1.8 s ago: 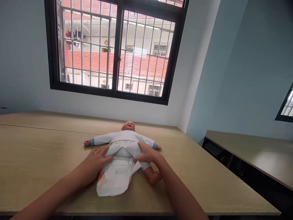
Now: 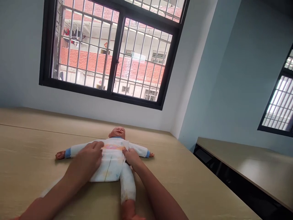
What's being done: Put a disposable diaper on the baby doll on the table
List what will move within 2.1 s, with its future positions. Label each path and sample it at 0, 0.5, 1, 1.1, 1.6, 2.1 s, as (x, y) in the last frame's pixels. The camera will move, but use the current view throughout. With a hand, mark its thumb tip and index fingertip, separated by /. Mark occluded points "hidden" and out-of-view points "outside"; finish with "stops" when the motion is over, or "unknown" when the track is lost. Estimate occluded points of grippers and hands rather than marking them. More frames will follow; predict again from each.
white patterned disposable diaper: (109, 163) (109, 163) (107, 162) (108, 162) (105, 162) (103, 163)
left hand: (104, 149)/(105, 151) (124, 158)/(128, 153) (124, 161)/(131, 155) (126, 160)/(132, 155) (129, 160)/(131, 157) (130, 159)/(128, 157)
right hand: (124, 148)/(122, 152) (135, 150)/(137, 154) (132, 159)/(135, 159) (132, 159)/(134, 158) (131, 159)/(133, 157) (133, 155)/(134, 154)

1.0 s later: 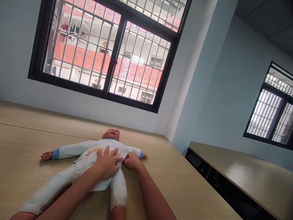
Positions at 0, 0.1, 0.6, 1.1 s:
left hand: (116, 165)/(123, 159) (118, 164)/(125, 159) (122, 164)/(123, 161) (123, 163)/(121, 161)

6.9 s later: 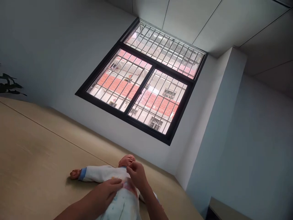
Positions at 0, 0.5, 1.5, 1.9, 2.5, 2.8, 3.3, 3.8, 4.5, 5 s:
white patterned disposable diaper: (123, 202) (124, 213) (125, 214) (122, 210) (118, 211) stops
right hand: (128, 168)/(128, 172) (139, 185)/(140, 197) (136, 191)/(133, 187) (140, 188)/(135, 192) (137, 191)/(136, 195) (138, 192)/(136, 196) (137, 192)/(135, 195) (139, 193)/(137, 197) (137, 193)/(136, 199) (135, 194)/(135, 198)

